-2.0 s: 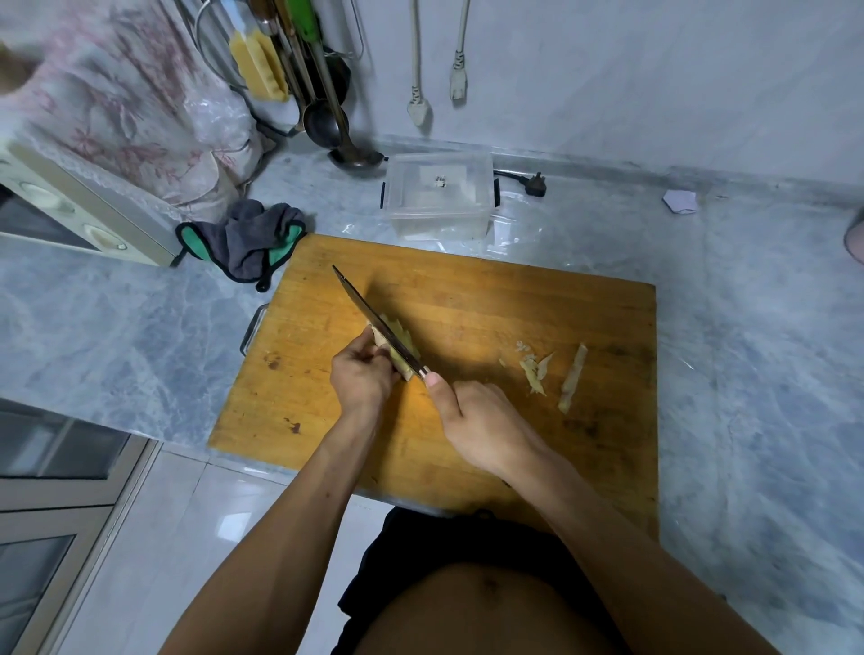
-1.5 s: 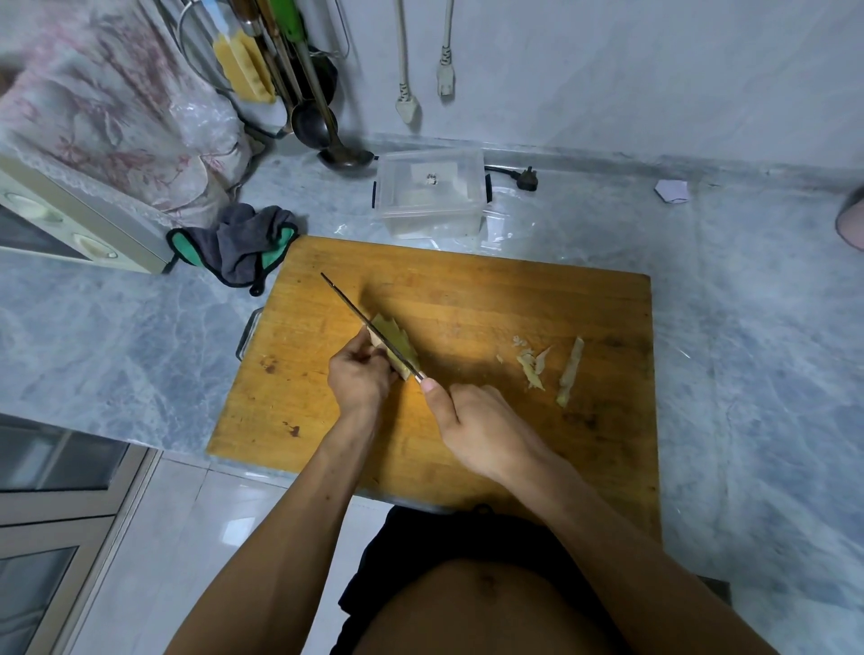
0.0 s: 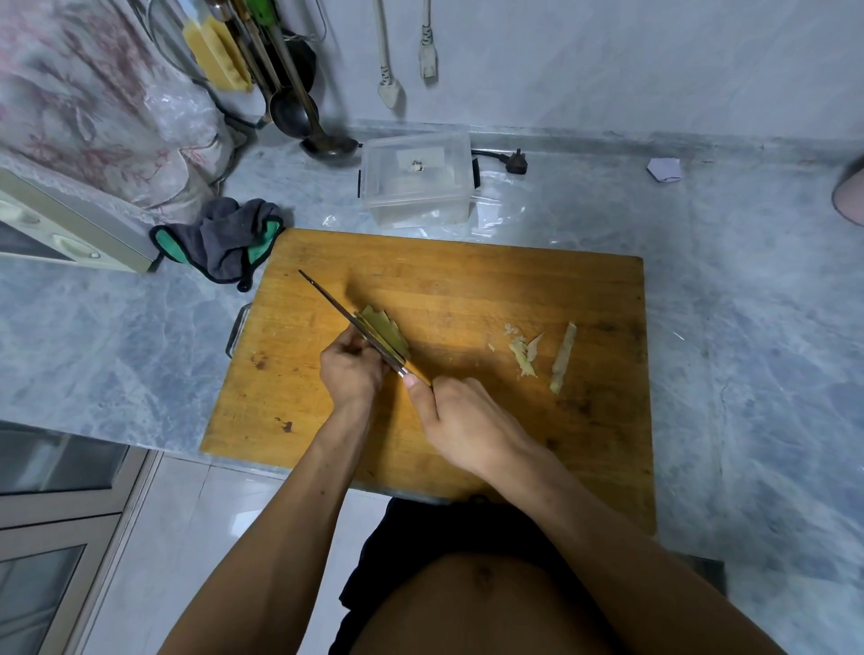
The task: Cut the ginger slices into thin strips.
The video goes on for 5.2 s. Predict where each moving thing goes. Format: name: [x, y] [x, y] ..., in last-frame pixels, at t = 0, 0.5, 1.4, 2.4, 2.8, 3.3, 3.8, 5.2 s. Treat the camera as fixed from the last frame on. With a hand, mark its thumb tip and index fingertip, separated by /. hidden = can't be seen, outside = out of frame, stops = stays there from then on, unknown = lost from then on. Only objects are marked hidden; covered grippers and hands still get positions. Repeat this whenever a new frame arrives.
kitchen cleaver: [367, 335] [366, 331] [370, 332] [378, 338] [384, 340] [372, 333] [372, 332] [378, 339]
right hand: [406, 370]/[430, 422] [404, 365]/[424, 416] [403, 363]/[429, 419] [412, 371]/[442, 424] [422, 369]/[450, 428] [404, 369]/[427, 425] [404, 363]/[424, 418] [420, 369]/[447, 427]

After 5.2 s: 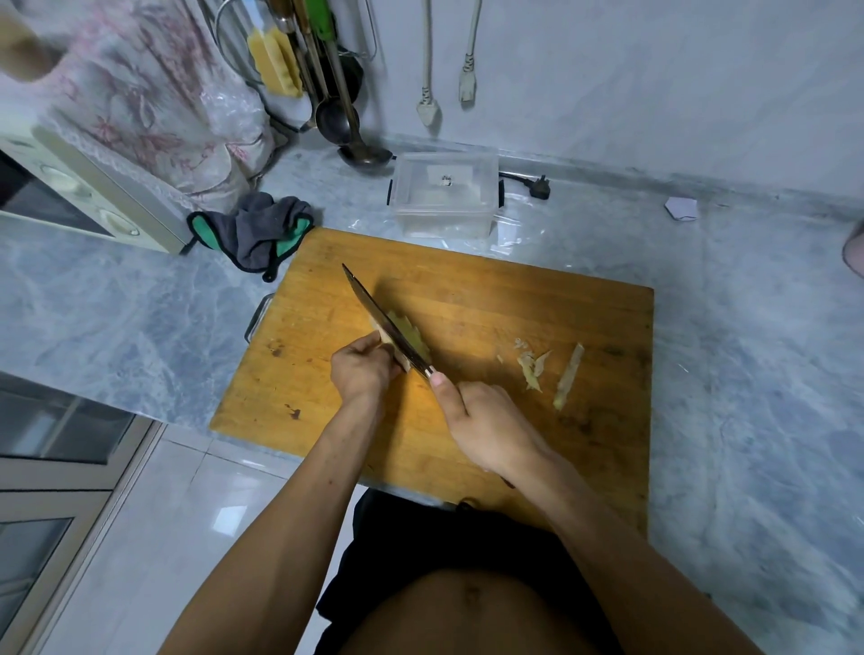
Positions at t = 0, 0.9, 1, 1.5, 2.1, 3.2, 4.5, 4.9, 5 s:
right hand: [433, 368]/[452, 427] [420, 367]/[440, 428] [414, 363]/[436, 424] [421, 371]/[439, 429] [412, 354]/[432, 413] [437, 363]/[454, 430] [422, 373]/[438, 434] [417, 366]/[437, 429] [416, 363]/[436, 429]

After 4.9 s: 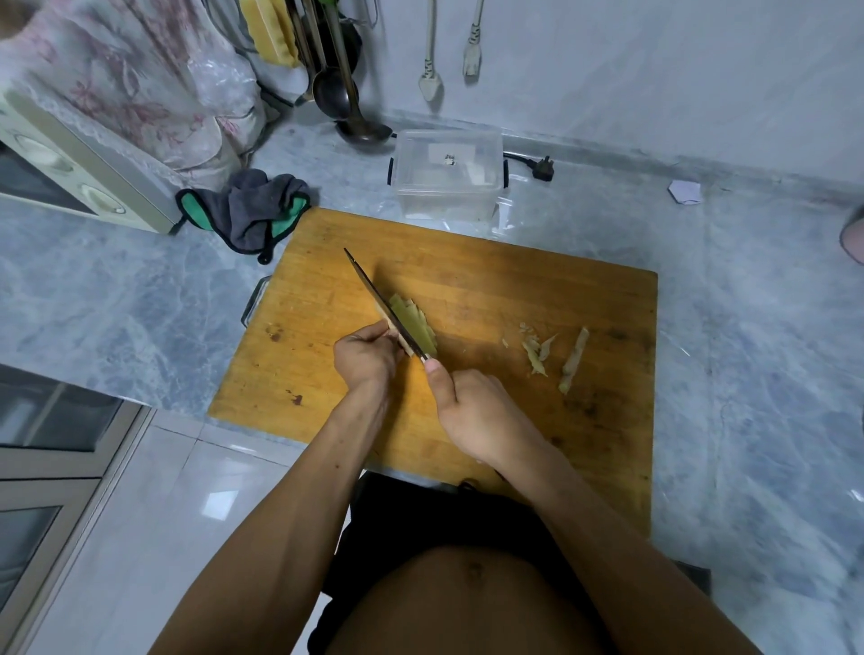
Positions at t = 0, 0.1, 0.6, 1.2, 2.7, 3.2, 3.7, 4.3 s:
kitchen cleaver: [396, 320] [393, 317] [396, 321] [392, 323] [383, 335] stops
piece of ginger: [398, 336] [398, 335] [395, 339] [383, 337] [378, 348] [380, 341] stops
left hand: [389, 349]/[392, 331] [387, 351]/[391, 333] [384, 345]/[390, 335] [378, 338]/[374, 333] [371, 352]/[372, 345] [374, 349]/[377, 342] [373, 350]/[377, 342] [372, 351]/[364, 327]
right hand: [428, 351]/[448, 415] [427, 348]/[446, 414] [424, 356]/[445, 419] [427, 355]/[441, 418] [426, 365]/[452, 431] [431, 358]/[461, 419] [431, 357]/[467, 412] [429, 353]/[468, 407]

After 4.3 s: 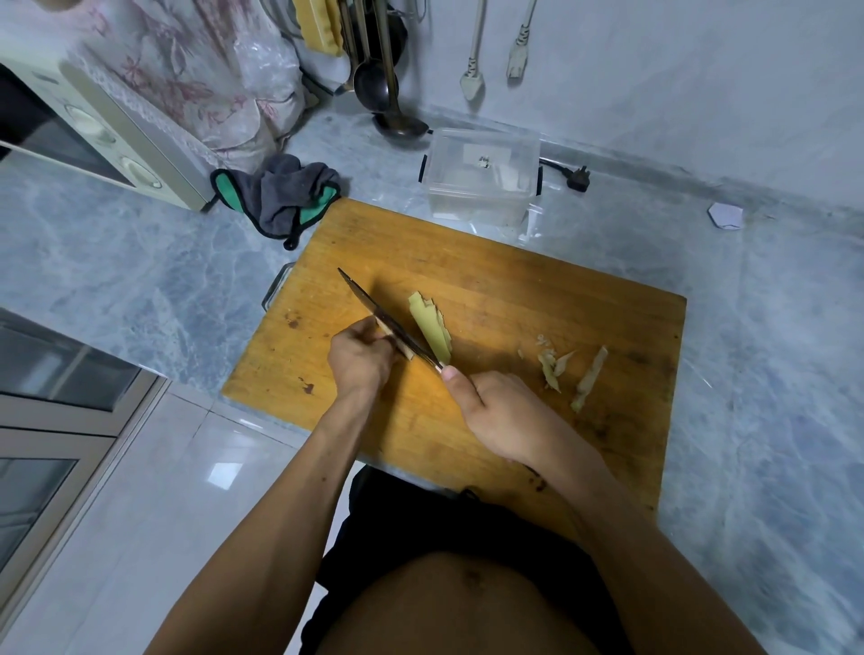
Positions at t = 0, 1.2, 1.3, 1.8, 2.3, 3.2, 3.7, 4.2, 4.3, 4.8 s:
kitchen cleaver: [404, 332] [397, 327] [396, 324] [399, 328] [385, 315] [399, 325] [398, 325] [419, 319] [421, 315] [408, 349]
piece of ginger: [396, 339] [393, 340] [393, 340] [397, 337] [396, 334] [397, 338] [388, 335] [354, 330] [361, 346] [386, 357]
left hand: [386, 348]/[381, 323] [384, 349]/[384, 327] [384, 350]/[384, 327] [390, 345]/[391, 325] [389, 342]/[391, 324] [389, 344]/[390, 330] [388, 341]/[375, 325] [347, 342]/[357, 333] [355, 352]/[367, 343] [379, 363]/[380, 347]
right hand: [443, 359]/[477, 417] [431, 359]/[455, 431] [431, 358]/[456, 428] [433, 356]/[452, 424] [418, 345]/[440, 409] [433, 356]/[449, 420] [434, 357]/[447, 419] [456, 355]/[462, 418] [459, 356]/[464, 418] [444, 381]/[454, 440]

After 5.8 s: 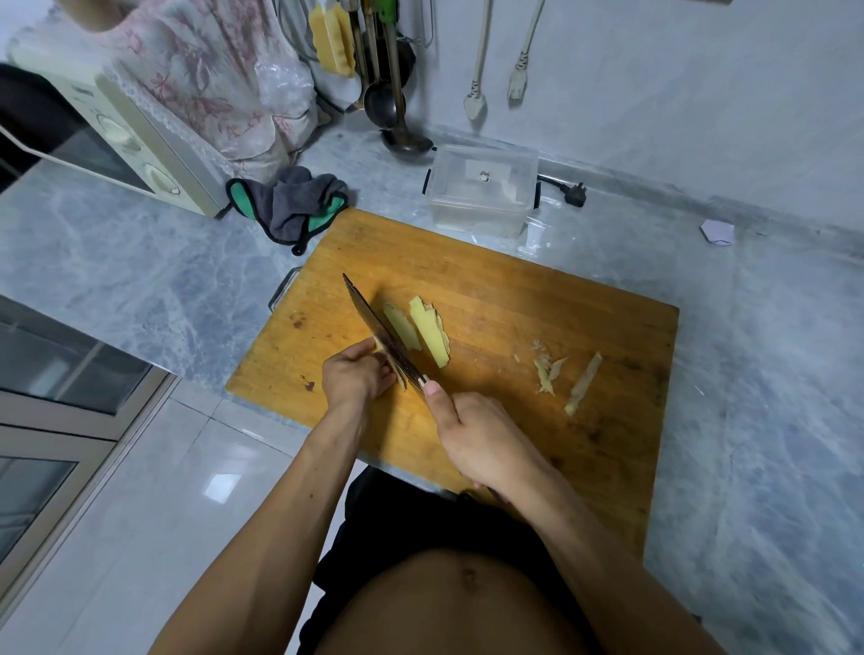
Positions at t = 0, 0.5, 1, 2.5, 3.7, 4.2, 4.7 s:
kitchen cleaver: [391, 346] [382, 334] [381, 331] [402, 362] [427, 365] [428, 380] [442, 365]
piece of ginger: [391, 362] [392, 362] [393, 361] [393, 365] [412, 338] [411, 336] [362, 275]
left hand: [374, 366]/[378, 346] [382, 364]/[385, 347] [380, 366]/[384, 348] [384, 362]/[381, 349] [319, 328]/[329, 322] [404, 347]/[410, 326] [364, 292]/[372, 292]
right hand: [428, 374]/[448, 441] [416, 367]/[428, 435] [412, 362]/[426, 427] [438, 396]/[453, 463] [455, 407]/[494, 414] [466, 426]/[501, 405] [472, 415]/[510, 415]

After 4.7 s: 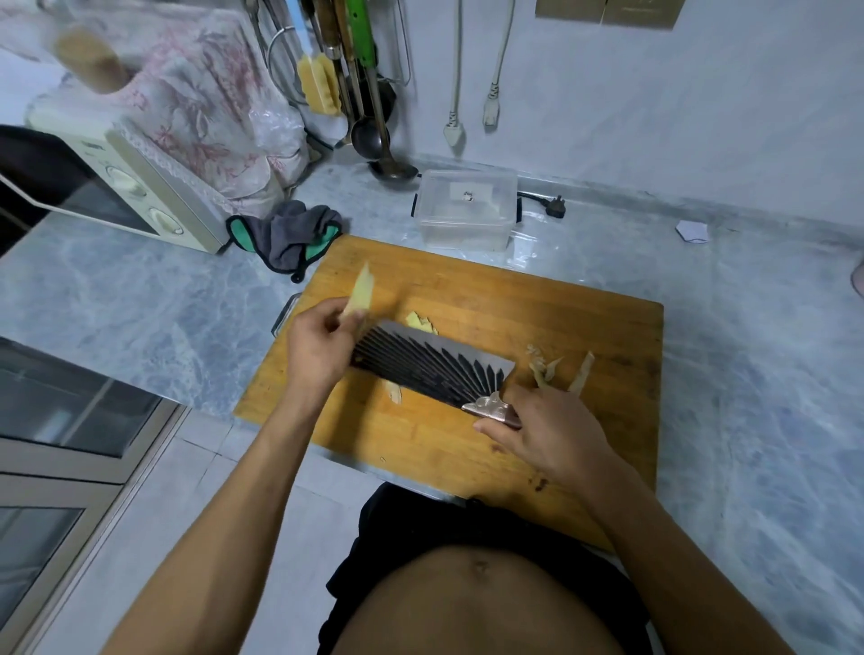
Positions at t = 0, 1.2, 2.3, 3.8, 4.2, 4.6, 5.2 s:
kitchen cleaver: [440, 371] [460, 332] [431, 268] [436, 298] [443, 312] [425, 344] [348, 348]
piece of ginger: [359, 293] [381, 351] [402, 356] [359, 345] [396, 387] [385, 414] [306, 367]
left hand: [362, 308]/[369, 308] [377, 358]/[378, 356] [399, 372]/[392, 360] [350, 354]/[354, 346] [377, 388]/[395, 375] [358, 425]/[362, 395] [302, 393]/[307, 382]
right hand: [472, 416]/[509, 414] [483, 372]/[502, 411] [420, 351]/[444, 345] [455, 367]/[477, 373] [461, 380]/[488, 391] [453, 414]/[483, 420] [383, 377]/[408, 419]

